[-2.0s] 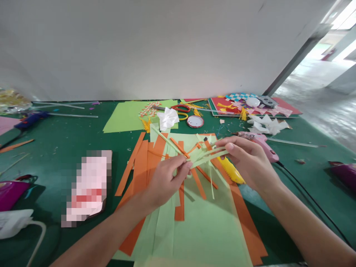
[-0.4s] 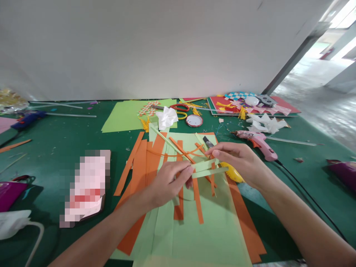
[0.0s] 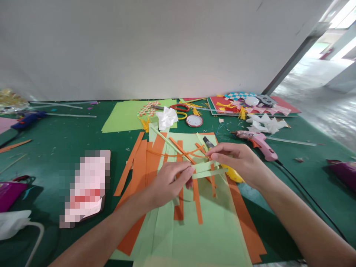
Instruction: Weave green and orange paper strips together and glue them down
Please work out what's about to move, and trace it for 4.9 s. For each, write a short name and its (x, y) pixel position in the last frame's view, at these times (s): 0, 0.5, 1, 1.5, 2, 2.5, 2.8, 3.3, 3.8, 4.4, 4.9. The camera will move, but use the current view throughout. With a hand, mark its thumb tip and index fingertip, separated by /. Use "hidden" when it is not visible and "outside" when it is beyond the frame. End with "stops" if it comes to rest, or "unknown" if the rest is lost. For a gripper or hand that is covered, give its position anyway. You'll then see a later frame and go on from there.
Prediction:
orange paper strip: (212, 162) (214, 159) (222, 150) (231, 146) (226, 148) (224, 150) (223, 151) (224, 151) (223, 152) (222, 152) (219, 158)
right hand: (210, 155)/(206, 157) (213, 152)/(210, 149) (225, 143)/(226, 127) (241, 134)/(246, 122) (235, 139)/(243, 125) (225, 141)/(229, 125) (226, 141)/(230, 125) (228, 139)/(231, 125) (226, 141)/(228, 126) (226, 141)/(227, 126) (217, 146)/(217, 130)

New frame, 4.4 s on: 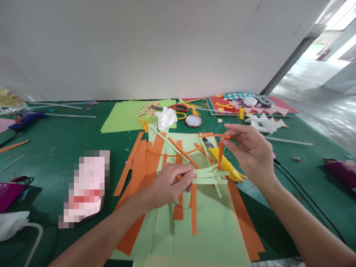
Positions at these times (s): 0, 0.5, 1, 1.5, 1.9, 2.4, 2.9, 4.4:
woven green and orange paper strips: (199, 177) (199, 176) (199, 174) (199, 174) (198, 168) (197, 160) (193, 154) (191, 151)
orange paper strip: (221, 151) (218, 157) (210, 162) (205, 166) (207, 153) (203, 149) (201, 144) (208, 153)
left hand: (193, 172)/(184, 187) (193, 172)/(183, 186) (194, 171)/(185, 185) (193, 171)/(184, 185) (190, 166)/(184, 181) (186, 161)/(182, 177) (181, 158)/(178, 175) (180, 155)/(178, 170)
right hand: (225, 141)/(226, 125) (216, 145)/(216, 130) (209, 153)/(208, 144) (205, 158)/(202, 154) (209, 153)/(204, 144) (222, 139)/(215, 135) (213, 158)/(208, 157) (215, 155)/(211, 129)

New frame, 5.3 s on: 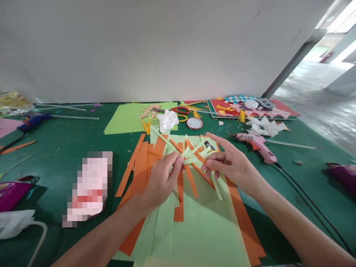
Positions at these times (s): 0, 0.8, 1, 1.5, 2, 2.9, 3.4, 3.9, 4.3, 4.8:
woven green and orange paper strips: (192, 156) (192, 159) (193, 160) (192, 160) (195, 163) (193, 162) (190, 157) (193, 160) stops
orange paper strip: (202, 159) (199, 167) (198, 171) (197, 176) (198, 181) (204, 180) (199, 169) (199, 165) stops
left hand: (181, 158)/(178, 172) (183, 162)/(183, 173) (184, 163)/(183, 174) (182, 161)/(180, 174) (185, 164)/(183, 181) (185, 161)/(182, 177) (181, 156)/(178, 173) (186, 161)/(181, 177) (194, 170)/(185, 178) (192, 163)/(184, 172)
right hand: (205, 160)/(206, 135) (201, 169)/(208, 133) (200, 172)/(204, 136) (203, 176)/(198, 150) (201, 165)/(193, 153) (201, 170)/(192, 168) (198, 177)/(191, 179) (197, 166)/(199, 184) (198, 165)/(202, 182) (198, 168)/(205, 183)

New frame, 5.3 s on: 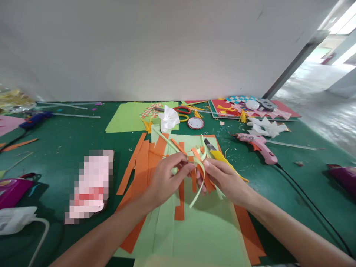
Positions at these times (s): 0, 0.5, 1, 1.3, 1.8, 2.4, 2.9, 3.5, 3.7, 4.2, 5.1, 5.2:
woven green and orange paper strips: (197, 159) (198, 160) (197, 163) (197, 160) (196, 157) (191, 155) (191, 159) (192, 160) (192, 161) (195, 164) (198, 165) (198, 164)
left hand: (194, 163)/(186, 173) (194, 164)/(190, 173) (196, 167)/(194, 170) (193, 163)/(190, 168) (191, 160)/(186, 168) (185, 153)/(178, 167) (191, 159)/(181, 172) (197, 164)/(192, 164) (198, 164)/(190, 166) (200, 166)/(189, 173) stops
right hand: (201, 161)/(201, 182) (194, 173)/(203, 184) (207, 154)/(208, 169) (207, 153)/(208, 165) (210, 149)/(209, 157) (206, 154)/(203, 155) (200, 162)/(199, 146) (200, 165)/(202, 171) (202, 164)/(204, 171) (203, 163)/(203, 165) (200, 172)/(205, 172) (198, 178)/(204, 175)

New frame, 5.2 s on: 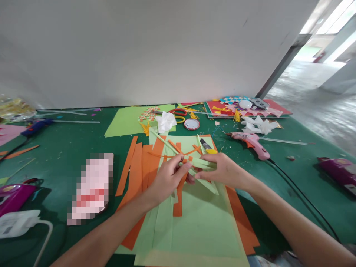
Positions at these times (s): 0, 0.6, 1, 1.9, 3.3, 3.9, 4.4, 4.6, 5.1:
left hand: (193, 162)/(187, 170) (193, 163)/(184, 167) (196, 166)/(187, 171) (194, 166)/(186, 177) (194, 169)/(195, 181) (195, 170)/(195, 180) (194, 171)/(196, 182) (194, 170)/(196, 183) (192, 167)/(193, 178)
right hand: (193, 175)/(200, 172) (198, 168)/(215, 168) (198, 168)/(209, 172) (197, 165)/(201, 171) (196, 166)/(195, 161) (195, 164)/(194, 160) (198, 160)/(196, 148) (200, 160)/(198, 142) (196, 165)/(194, 166)

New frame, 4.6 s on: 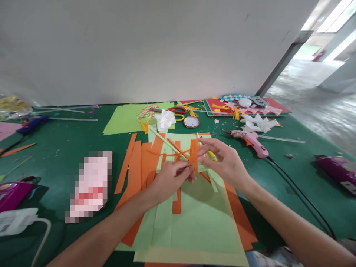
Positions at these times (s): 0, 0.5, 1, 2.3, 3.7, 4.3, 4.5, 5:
woven green and orange paper strips: (194, 161) (190, 159) (184, 154) (186, 149) (189, 153) (189, 153) (189, 153) (187, 149)
left hand: (193, 168)/(195, 180) (191, 164)/(192, 175) (182, 151)/(184, 164) (182, 151)/(183, 163) (181, 157)/(182, 167) (182, 156)/(184, 164) (182, 156)/(184, 163) (183, 153)/(184, 162)
right hand: (200, 158)/(197, 140) (196, 162)/(194, 164) (195, 165)/(193, 169) (195, 155)/(196, 166) (195, 156)/(193, 165) (199, 149)/(201, 160) (200, 149)/(201, 158) (200, 148)/(198, 156)

